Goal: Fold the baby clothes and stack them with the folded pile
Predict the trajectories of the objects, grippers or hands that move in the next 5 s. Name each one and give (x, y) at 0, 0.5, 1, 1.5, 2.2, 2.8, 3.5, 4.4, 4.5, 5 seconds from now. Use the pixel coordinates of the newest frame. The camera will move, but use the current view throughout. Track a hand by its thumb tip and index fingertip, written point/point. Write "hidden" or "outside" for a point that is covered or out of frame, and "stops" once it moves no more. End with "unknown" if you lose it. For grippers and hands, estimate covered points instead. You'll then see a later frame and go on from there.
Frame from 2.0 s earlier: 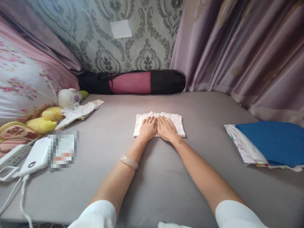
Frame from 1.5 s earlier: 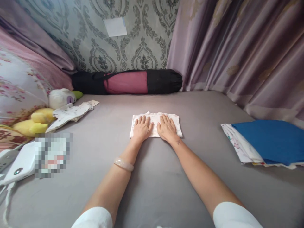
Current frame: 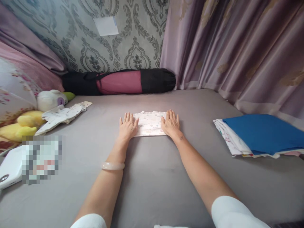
left hand: (138, 120)/(133, 115) (140, 122)/(135, 117) (146, 123)/(142, 118) (149, 124)/(148, 117) (145, 121)/(147, 118) (131, 117)/(133, 114) (122, 118)/(122, 115) (115, 120)/(115, 116) (115, 119)/(115, 116) (109, 119)/(109, 115)
right hand: (163, 117)/(168, 112) (161, 119)/(166, 114) (156, 121)/(160, 114) (154, 121)/(156, 114) (149, 121)/(151, 114) (143, 120)/(147, 113) (136, 119)/(141, 112) (129, 122)/(133, 115) unknown

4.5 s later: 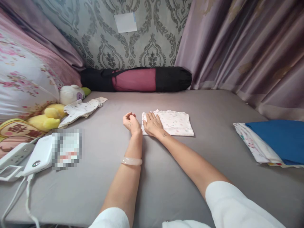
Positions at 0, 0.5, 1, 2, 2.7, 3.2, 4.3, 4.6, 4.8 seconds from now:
left hand: (131, 117)/(131, 113) (126, 115)/(126, 112) (142, 114)/(145, 112) (154, 121)/(157, 117) (156, 121)/(158, 121) (157, 122)/(158, 121) (157, 120)/(154, 118) (150, 115)/(151, 117) (149, 115)/(151, 116)

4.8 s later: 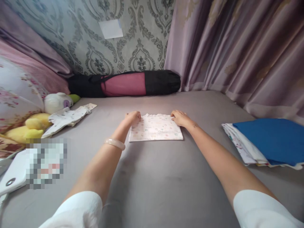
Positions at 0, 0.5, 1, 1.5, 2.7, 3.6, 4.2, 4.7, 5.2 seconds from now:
white baby garment with pink print: (156, 127) (156, 128) (156, 127) (156, 126) (160, 128) (159, 135) stops
left hand: (139, 120)/(141, 120) (140, 121)/(140, 118) (139, 120)/(140, 117) (137, 117)/(138, 116) (134, 130)/(140, 129) (134, 147)/(141, 147) (157, 132)/(157, 123) stops
right hand: (173, 118)/(170, 117) (172, 119)/(171, 117) (173, 119)/(171, 116) (176, 116)/(173, 114) (186, 127)/(182, 127) (192, 145)/(180, 144) (160, 132)/(158, 123) stops

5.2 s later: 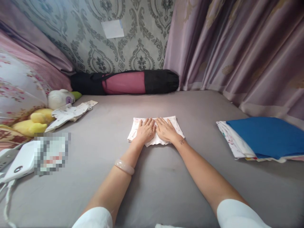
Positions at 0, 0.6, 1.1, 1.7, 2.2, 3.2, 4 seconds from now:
left hand: (155, 126)/(154, 120) (152, 125)/(148, 120) (149, 125)/(144, 120) (146, 124)/(141, 119) (142, 123)/(138, 118) (145, 124)/(140, 120) (123, 117)/(126, 117)
right hand: (157, 127)/(156, 120) (160, 126)/(160, 119) (162, 125)/(163, 118) (165, 124)/(167, 117) (169, 122)/(172, 116) (165, 123)/(168, 118) (158, 125)/(161, 118)

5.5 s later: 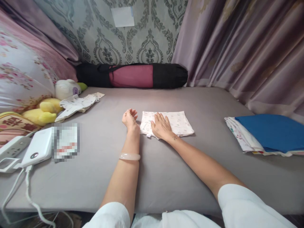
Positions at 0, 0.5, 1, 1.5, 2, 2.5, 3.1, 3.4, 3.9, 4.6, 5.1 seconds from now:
left hand: (130, 110)/(131, 110) (129, 111)/(130, 110) (128, 111)/(129, 110) (128, 111)/(129, 110) (127, 111)/(128, 110) (125, 111)/(126, 110) (128, 110)/(129, 110) (131, 110)/(131, 110) (133, 110)/(134, 110) (154, 113)/(156, 114) (158, 118)/(158, 117)
right hand: (152, 122)/(155, 114) (147, 120)/(151, 113) (145, 120)/(148, 113) (143, 120)/(146, 113) (140, 118)/(143, 112) (139, 120)/(142, 113) (146, 120)/(148, 113) (148, 120)/(150, 114) unknown

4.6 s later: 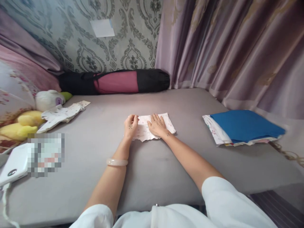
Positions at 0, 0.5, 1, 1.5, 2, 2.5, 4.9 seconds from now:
white baby garment with pink print: (150, 127) (150, 127) (150, 127) (150, 127) (150, 127) (150, 127) (252, 114)
left hand: (138, 117)/(139, 118) (141, 121)/(142, 120) (140, 119)/(142, 120) (136, 117)/(137, 118) (131, 117)/(133, 117) (125, 124)/(125, 127) (232, 115)/(229, 119)
right hand: (148, 121)/(151, 116) (157, 119)/(159, 114) (159, 122)/(162, 116) (150, 126)/(153, 118) (142, 127)/(143, 120) (172, 120)/(172, 124) (282, 108)/(280, 112)

